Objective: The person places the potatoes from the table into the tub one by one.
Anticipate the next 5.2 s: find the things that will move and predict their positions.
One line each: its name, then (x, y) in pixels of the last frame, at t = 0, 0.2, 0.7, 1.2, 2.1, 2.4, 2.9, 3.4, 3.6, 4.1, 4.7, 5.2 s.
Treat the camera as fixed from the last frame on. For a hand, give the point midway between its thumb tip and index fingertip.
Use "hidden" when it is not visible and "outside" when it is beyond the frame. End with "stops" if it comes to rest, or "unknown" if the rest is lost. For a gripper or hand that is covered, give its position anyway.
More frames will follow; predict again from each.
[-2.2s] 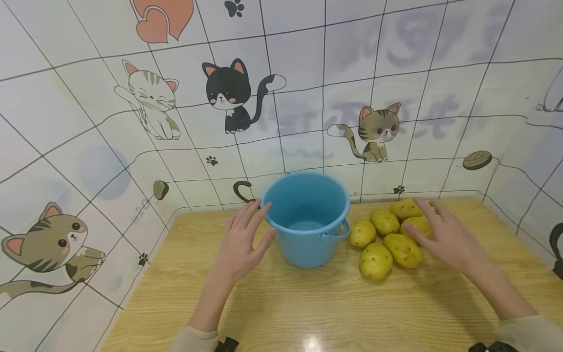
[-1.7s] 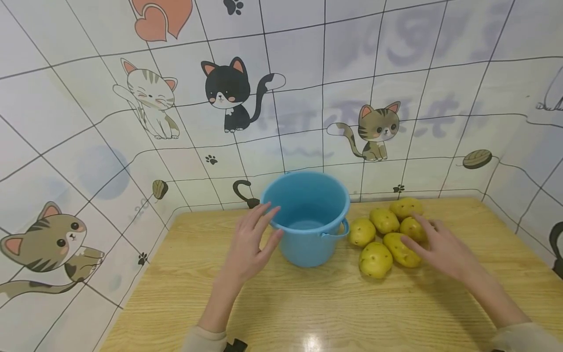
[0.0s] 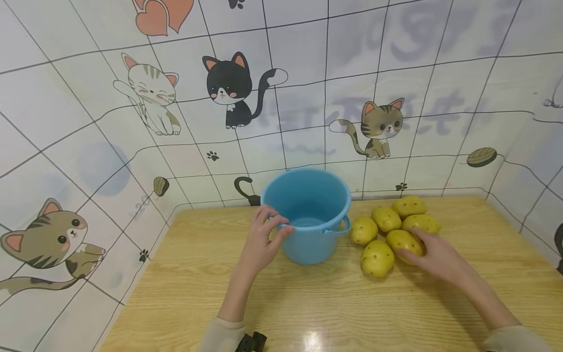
yellow oval potato: (405, 244) (408, 240) (409, 226) (396, 212) (364, 186) (351, 184) (335, 187) (293, 222) stops
right hand: (406, 239) (411, 235) (411, 221) (400, 206) (366, 184) (352, 180) (335, 184) (334, 190) (335, 190) (346, 193) (361, 200) (370, 214)

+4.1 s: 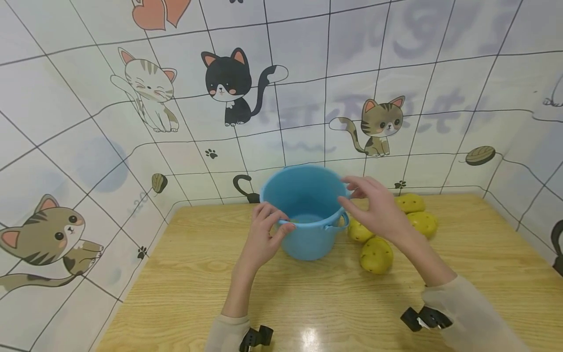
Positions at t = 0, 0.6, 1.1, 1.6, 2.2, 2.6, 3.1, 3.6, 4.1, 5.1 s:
yellow spotted potato: (376, 255) (376, 255) (376, 255) (376, 255) (376, 255) (376, 257) (376, 256) (376, 246) (378, 228) (377, 194)
right hand: (345, 191) (360, 198) (370, 212) (375, 230) (376, 245) (373, 250) (372, 254) (374, 244) (377, 226) (379, 193)

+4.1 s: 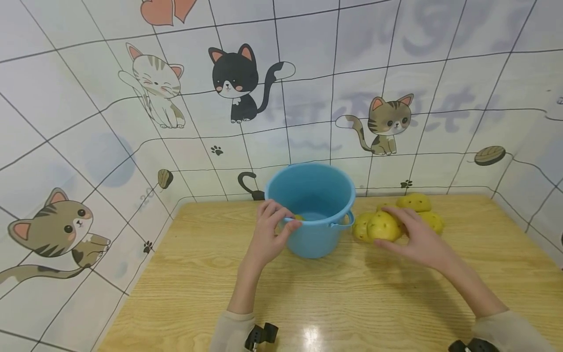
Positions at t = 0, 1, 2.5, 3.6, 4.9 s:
yellow spotted potato: (384, 227) (385, 193) (340, 190) (322, 212) (322, 212)
right hand: (383, 225) (385, 192) (339, 189) (336, 191) (370, 196)

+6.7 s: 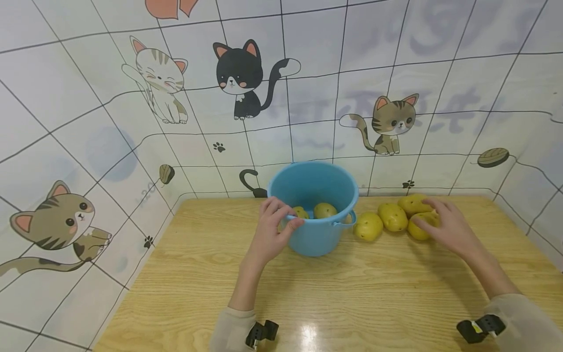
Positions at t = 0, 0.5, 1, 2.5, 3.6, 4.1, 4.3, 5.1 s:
yellow oval potato: (424, 226) (424, 226) (423, 225) (423, 225) (417, 206) (407, 200) (403, 198) (384, 191)
right hand: (422, 209) (426, 216) (427, 219) (419, 221) (416, 201) (406, 196) (401, 194) (381, 190)

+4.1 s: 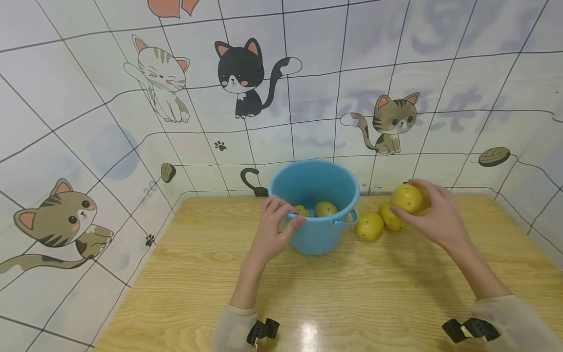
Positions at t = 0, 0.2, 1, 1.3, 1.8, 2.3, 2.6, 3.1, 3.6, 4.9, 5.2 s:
yellow oval potato: (408, 198) (404, 197) (385, 190) (376, 189) (355, 192) (340, 195) (334, 195) (332, 194) hidden (311, 215) (311, 215)
right hand: (407, 195) (402, 193) (382, 188) (372, 187) (353, 192) (339, 194) (332, 194) (329, 193) (334, 193) (369, 190) (379, 185)

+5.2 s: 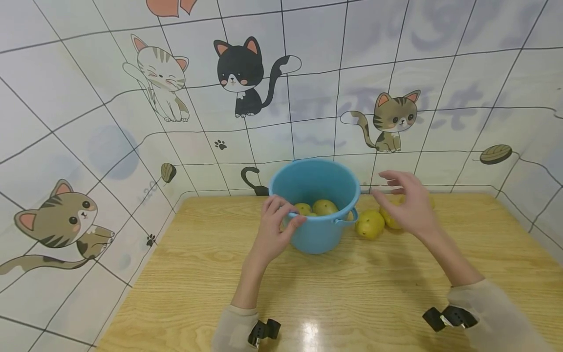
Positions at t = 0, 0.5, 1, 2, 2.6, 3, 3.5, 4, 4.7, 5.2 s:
yellow oblong potato: (417, 203) (417, 203) (417, 203) (415, 201) (413, 202) (415, 203) (420, 205) (423, 207) (426, 200) (419, 191)
right hand: (380, 184) (396, 183) (412, 186) (418, 195) (416, 194) (417, 197) (421, 201) (422, 204) (427, 193) (418, 186)

